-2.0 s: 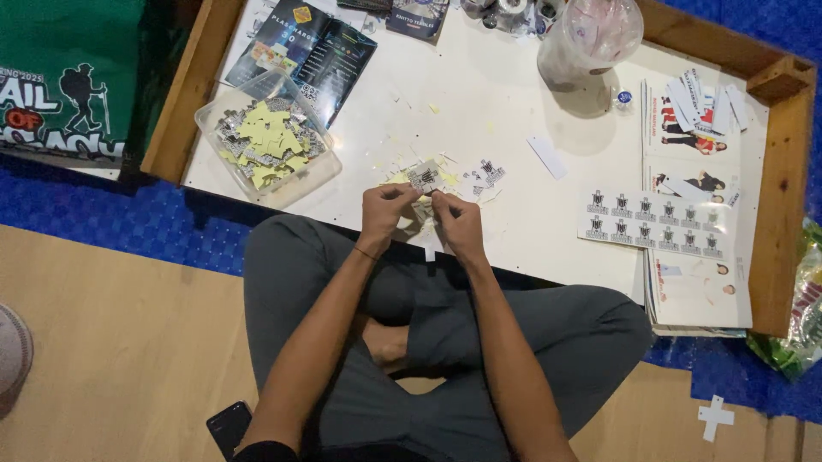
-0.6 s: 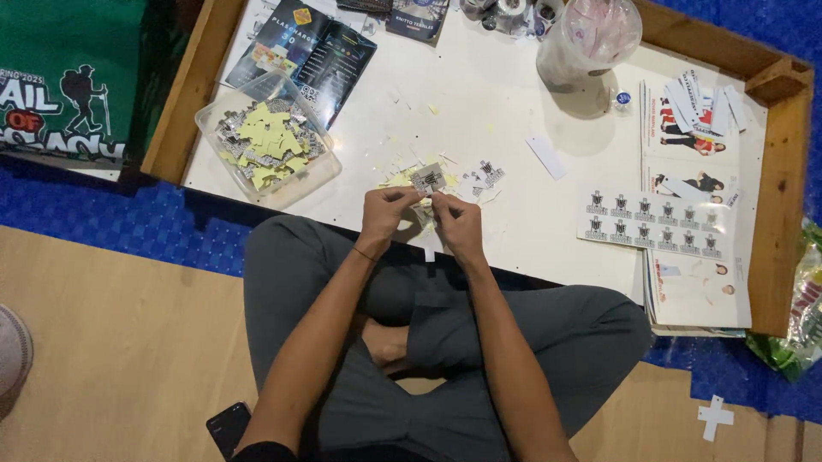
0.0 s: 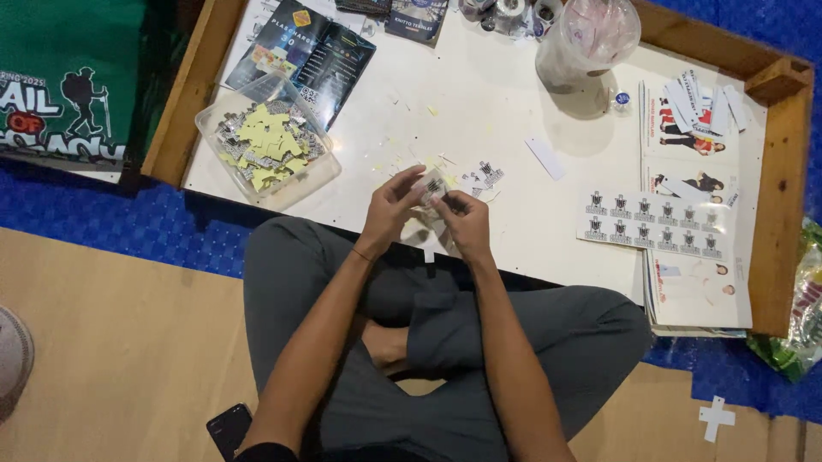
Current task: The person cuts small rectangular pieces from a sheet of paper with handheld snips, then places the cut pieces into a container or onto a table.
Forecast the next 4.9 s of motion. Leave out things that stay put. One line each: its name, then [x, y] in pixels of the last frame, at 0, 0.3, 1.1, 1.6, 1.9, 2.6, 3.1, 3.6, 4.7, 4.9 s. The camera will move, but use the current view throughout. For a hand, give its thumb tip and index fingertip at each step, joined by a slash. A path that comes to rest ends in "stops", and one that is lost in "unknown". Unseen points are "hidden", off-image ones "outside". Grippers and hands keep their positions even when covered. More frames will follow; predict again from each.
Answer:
small printed paper sticker: [433, 187] [421, 193] [430, 210] [420, 190] [420, 191] [420, 189] [420, 190] [422, 191] [429, 204] [431, 204]
small black handheld snips: [452, 204] [452, 200] [454, 219] [440, 217] [439, 220] [440, 220] [438, 219] [439, 220] [455, 203] [453, 202]
left hand: [427, 186]/[426, 172] [422, 190]/[418, 181] [437, 214]/[432, 210] [420, 188]/[411, 188] [421, 187]/[413, 189] [425, 190]/[417, 186] [423, 188]/[416, 187] [423, 189]/[415, 191] [438, 203]/[436, 193] [434, 202]/[432, 195]
right hand: [431, 199]/[437, 202] [435, 205]/[439, 207] [437, 210]/[438, 217] [439, 202]/[432, 216] [431, 205]/[425, 216] [431, 203]/[423, 210] [433, 204]/[424, 208] [433, 204]/[425, 210] [434, 200]/[432, 195] [438, 197]/[434, 197]

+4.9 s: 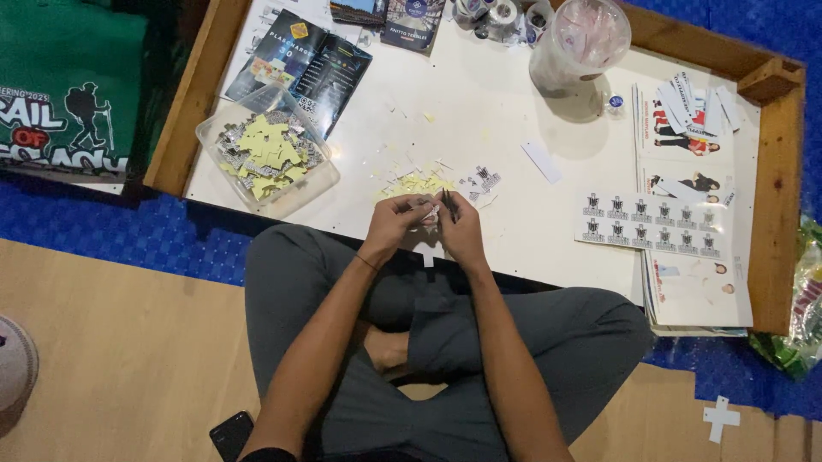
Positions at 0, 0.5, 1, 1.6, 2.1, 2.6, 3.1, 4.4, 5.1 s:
small printed paper sticker: [429, 208] [412, 196] [419, 199] [422, 202] [422, 202] [424, 200] [424, 200] [427, 204] [427, 208]
small black handheld snips: [451, 205] [457, 207] [432, 208] [436, 208] [436, 208] hidden hidden hidden hidden
left hand: [432, 206]/[430, 199] [421, 196]/[417, 188] [420, 193]/[416, 191] [420, 195]/[418, 193] [423, 193]/[420, 190] [425, 190]/[421, 187] [420, 193]/[417, 186] [426, 199]/[423, 190] [427, 205]/[428, 195]
right hand: [436, 201]/[432, 200] [440, 199]/[438, 201] [434, 204]/[432, 223] [434, 203]/[430, 219] [432, 205]/[426, 214] [432, 202]/[435, 225] [434, 202]/[433, 222] [436, 203]/[427, 214] [434, 202]/[426, 206]

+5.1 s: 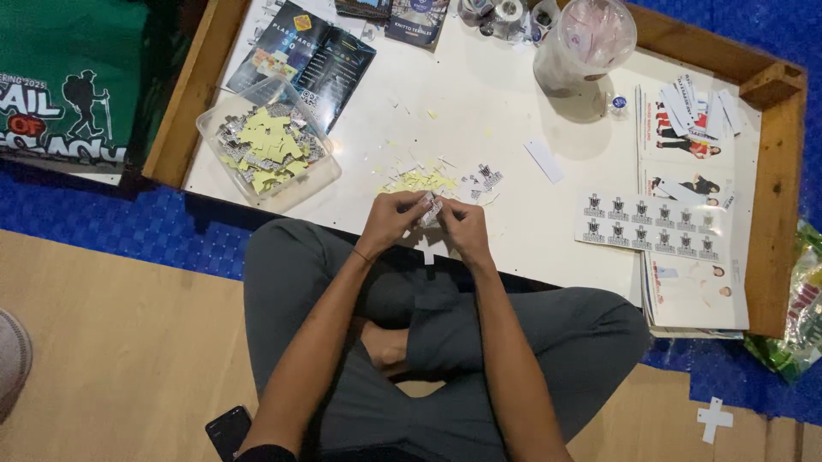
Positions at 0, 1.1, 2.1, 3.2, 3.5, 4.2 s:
small printed paper sticker: [430, 205] [425, 203] [415, 184] stops
small black handheld snips: hidden [453, 202] [437, 203] stops
left hand: [431, 202]/[431, 193] [436, 206]/[430, 197] [418, 190]/[412, 191] [418, 191]/[413, 190] [416, 191]/[412, 193] [417, 187]/[412, 184]
right hand: [437, 200]/[429, 203] [442, 195]/[438, 198] [446, 186]/[430, 211] [436, 194]/[433, 222] [431, 195]/[431, 225] [435, 194]/[424, 207]

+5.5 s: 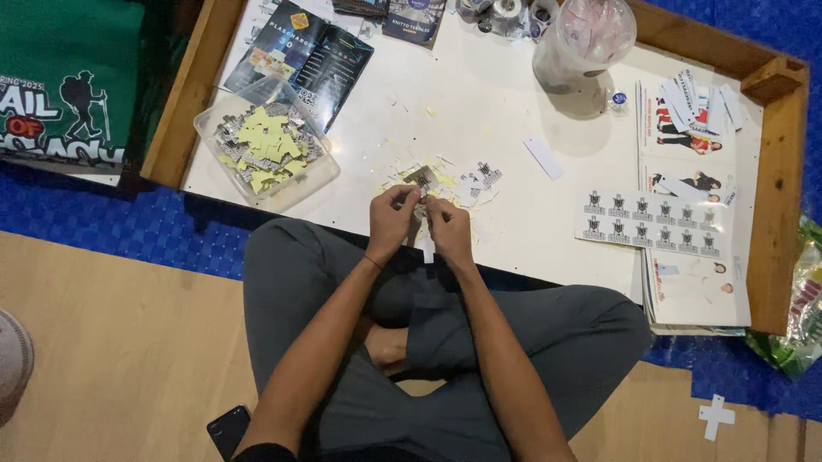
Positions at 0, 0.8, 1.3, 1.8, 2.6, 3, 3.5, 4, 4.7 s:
small printed paper sticker: [421, 180] [424, 181] [419, 181] [433, 185] [436, 189] [440, 190] [452, 184] [427, 188] [409, 177]
small black handheld snips: [426, 204] [428, 204] [450, 208] [458, 201] [457, 202] [458, 203] [470, 200] [450, 205] [428, 205]
left hand: [419, 190]/[422, 189] [422, 192]/[424, 191] [417, 190]/[419, 188] [427, 195]/[425, 192] [432, 198]/[430, 196] [436, 200]/[433, 199] [432, 196]/[426, 192] [422, 189]/[423, 185] [409, 184]/[412, 185]
right hand: [428, 192]/[424, 223] [429, 195]/[420, 217] [432, 191]/[424, 202] [442, 191]/[441, 197] [435, 191]/[439, 202] [439, 192]/[442, 208] [452, 190]/[454, 203] [430, 197]/[435, 205] [431, 195]/[418, 206]

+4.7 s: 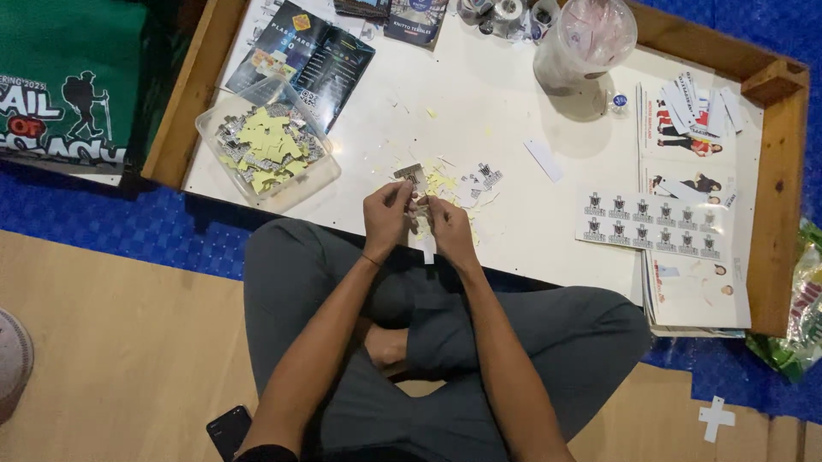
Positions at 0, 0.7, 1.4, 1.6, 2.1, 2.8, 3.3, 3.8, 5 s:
small printed paper sticker: [410, 178] [418, 184] [418, 183] [418, 183] [419, 186] [440, 186] [423, 177] [428, 180] [432, 186]
small black handheld snips: [428, 207] [428, 207] [428, 207] [428, 207] [448, 207] [459, 204] [445, 208] [432, 204] [434, 205]
left hand: [409, 186]/[413, 187] [418, 187]/[421, 190] [416, 187]/[420, 188] [416, 187]/[421, 187] [417, 189]/[421, 192] [430, 196]/[431, 195] [410, 186]/[413, 186] [416, 184]/[417, 182] [417, 190]/[421, 191]
right hand: [432, 197]/[418, 207] [428, 194]/[424, 220] [429, 194]/[426, 224] [427, 191]/[425, 221] [435, 194]/[429, 207] [440, 194]/[442, 202] [427, 197]/[425, 199] [430, 196]/[421, 209] [432, 197]/[427, 214]

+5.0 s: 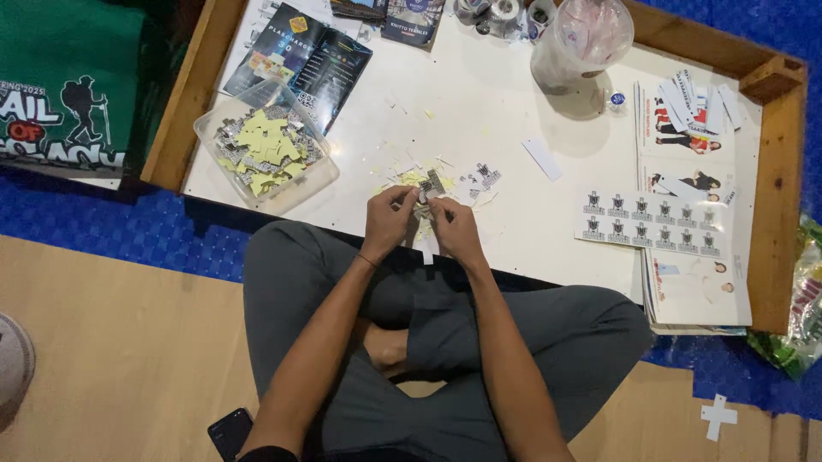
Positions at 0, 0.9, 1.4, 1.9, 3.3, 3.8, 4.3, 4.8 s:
small black handheld snips: [432, 205] [432, 205] [452, 206] [453, 205] [434, 204] [432, 204] stops
right hand: [430, 197]/[425, 215] [431, 199]/[425, 211] [429, 199]/[432, 194] [433, 195]/[433, 197] [434, 194]/[428, 215] [433, 196]/[429, 218] [436, 193]/[435, 224] [427, 196]/[428, 221]

